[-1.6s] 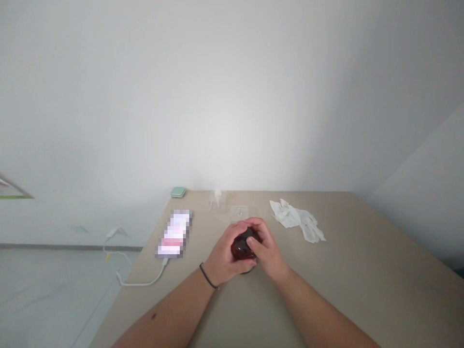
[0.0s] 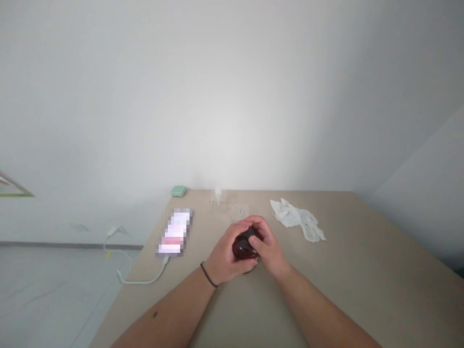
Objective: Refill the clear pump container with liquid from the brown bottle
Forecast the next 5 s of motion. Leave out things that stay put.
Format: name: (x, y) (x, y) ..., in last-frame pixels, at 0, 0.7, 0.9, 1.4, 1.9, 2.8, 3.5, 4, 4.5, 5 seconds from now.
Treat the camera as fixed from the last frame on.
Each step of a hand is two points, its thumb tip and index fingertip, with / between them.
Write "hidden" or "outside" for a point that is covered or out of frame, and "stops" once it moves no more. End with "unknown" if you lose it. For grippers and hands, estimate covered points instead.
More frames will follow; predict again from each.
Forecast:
black bottle cap: (251, 232) (252, 232) (251, 232) (251, 232) (250, 231) (249, 232) (249, 232) (258, 226) (268, 217) (267, 218)
right hand: (250, 237)/(246, 223) (257, 226)/(247, 224) (253, 235)/(246, 225) (253, 233)/(246, 224) (254, 233)/(247, 224) (257, 231)/(246, 224) (252, 239)/(246, 225) (263, 228)/(255, 221) (262, 217)/(269, 216) (264, 220)/(264, 216)

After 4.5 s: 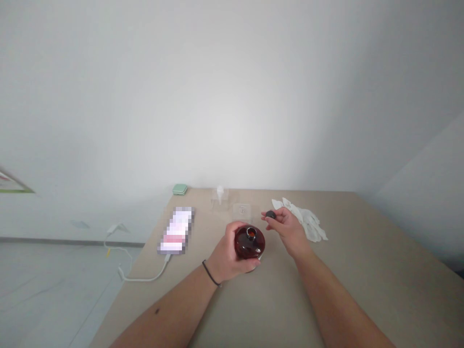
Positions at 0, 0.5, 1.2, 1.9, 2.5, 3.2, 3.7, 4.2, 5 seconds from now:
brown bottle with white label: (249, 246) (249, 246) (249, 246) (248, 249) (251, 247) (265, 236) (266, 229) (267, 231) (269, 232)
clear square container: (242, 212) (242, 212) (242, 212) (242, 212) (242, 212) (237, 223) (241, 232) (242, 237) (242, 240)
left hand: (258, 265)/(245, 226) (258, 265)/(245, 225) (258, 264)/(245, 225) (222, 221)/(228, 212) (240, 224)/(228, 205) (238, 234)/(225, 206) (244, 249)/(238, 217) (245, 253)/(242, 221) (246, 254)/(243, 224)
right hand: (264, 216)/(271, 216) (265, 219)/(266, 215) (272, 218)/(270, 209) (260, 254)/(249, 218) (258, 243)/(249, 223) (262, 239)/(261, 217) (259, 236)/(257, 217) (259, 240)/(257, 221) (260, 242)/(259, 222)

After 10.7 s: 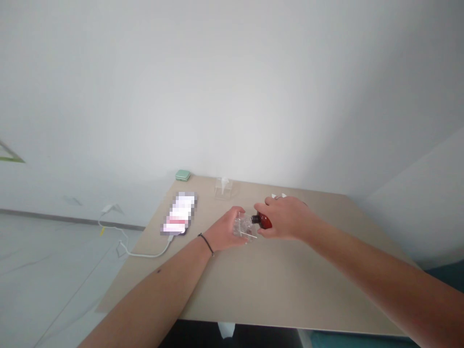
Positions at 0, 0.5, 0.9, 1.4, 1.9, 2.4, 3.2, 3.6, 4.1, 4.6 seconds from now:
brown bottle with white label: (267, 222) (266, 222) (267, 222) (269, 216) (270, 226) (274, 225) (279, 229) (280, 229) (280, 229) (277, 217)
clear square container: (244, 226) (245, 227) (245, 226) (244, 224) (237, 219) (237, 217) (241, 221) stops
left hand: (247, 242)/(246, 215) (247, 242)/(245, 214) (248, 241)/(245, 214) (248, 239)/(243, 212) (241, 227)/(235, 206) (240, 228)/(233, 205) (243, 232)/(248, 195) (238, 232)/(244, 198) (241, 232)/(234, 198) (240, 233)/(236, 210)
right hand: (260, 229)/(263, 214) (260, 229)/(263, 214) (260, 228)/(262, 214) (261, 220)/(260, 205) (280, 214)/(270, 202) (280, 223)/(270, 207) (277, 225)/(270, 208) (278, 225)/(270, 208) (278, 226)/(270, 209) (280, 209)/(276, 199)

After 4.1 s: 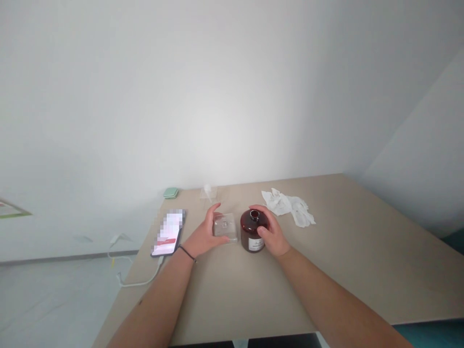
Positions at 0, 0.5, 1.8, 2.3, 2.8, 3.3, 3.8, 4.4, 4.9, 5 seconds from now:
brown bottle with white label: (253, 231) (251, 219) (236, 194) stops
crumpled white tissue: (302, 212) (302, 212) (302, 212) (302, 212) (299, 211) (299, 214) (228, 203) (217, 219) (230, 222) (231, 221)
left hand: (230, 239)/(220, 204) (230, 239)/(224, 216) (230, 239)/(224, 216) (229, 238)/(224, 217) (229, 239)/(224, 217) (229, 239)/(224, 217) (230, 238)/(225, 216) (231, 238)/(223, 213) (231, 236)/(219, 210) (233, 235)/(220, 210)
right hand: (257, 227)/(252, 209) (257, 208)/(256, 197) (283, 192)/(286, 184) (303, 211)/(300, 210) (309, 203)/(306, 198) (306, 208)/(301, 204) (237, 199)/(232, 197) (222, 223)/(221, 224) (231, 222)/(228, 218) (231, 221)/(229, 218)

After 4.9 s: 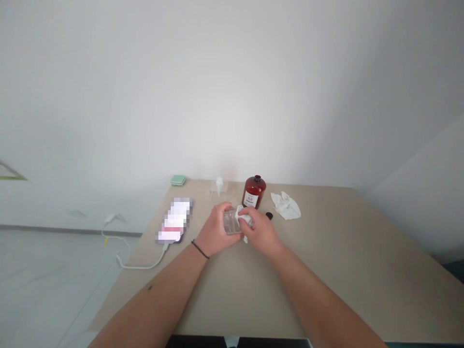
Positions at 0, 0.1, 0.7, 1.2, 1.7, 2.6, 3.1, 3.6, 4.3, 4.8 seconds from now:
clear square container: (232, 222) (233, 222) (234, 227) (232, 227) (233, 231) (236, 226) (231, 232) (236, 229) (236, 223) (235, 221)
crumpled white tissue: (244, 219) (245, 219) (248, 224) (247, 226) (247, 227) (253, 223) (251, 230) (267, 214) (283, 217) (279, 212)
left hand: (240, 233)/(231, 206) (241, 233)/(232, 206) (240, 230)/(234, 209) (238, 229)/(234, 209) (236, 229)/(235, 209) (240, 241)/(233, 211) (229, 218)/(239, 213) (227, 222)/(238, 209) (236, 237)/(232, 208) (235, 230)/(230, 208)
right hand: (241, 219)/(238, 215) (242, 218)/(239, 216) (243, 220)/(242, 218) (242, 221)/(241, 217) (242, 223)/(239, 222) (247, 218)/(246, 218) (243, 226)/(242, 225) (269, 200)/(267, 206) (280, 210)/(280, 210) (272, 209)/(269, 208)

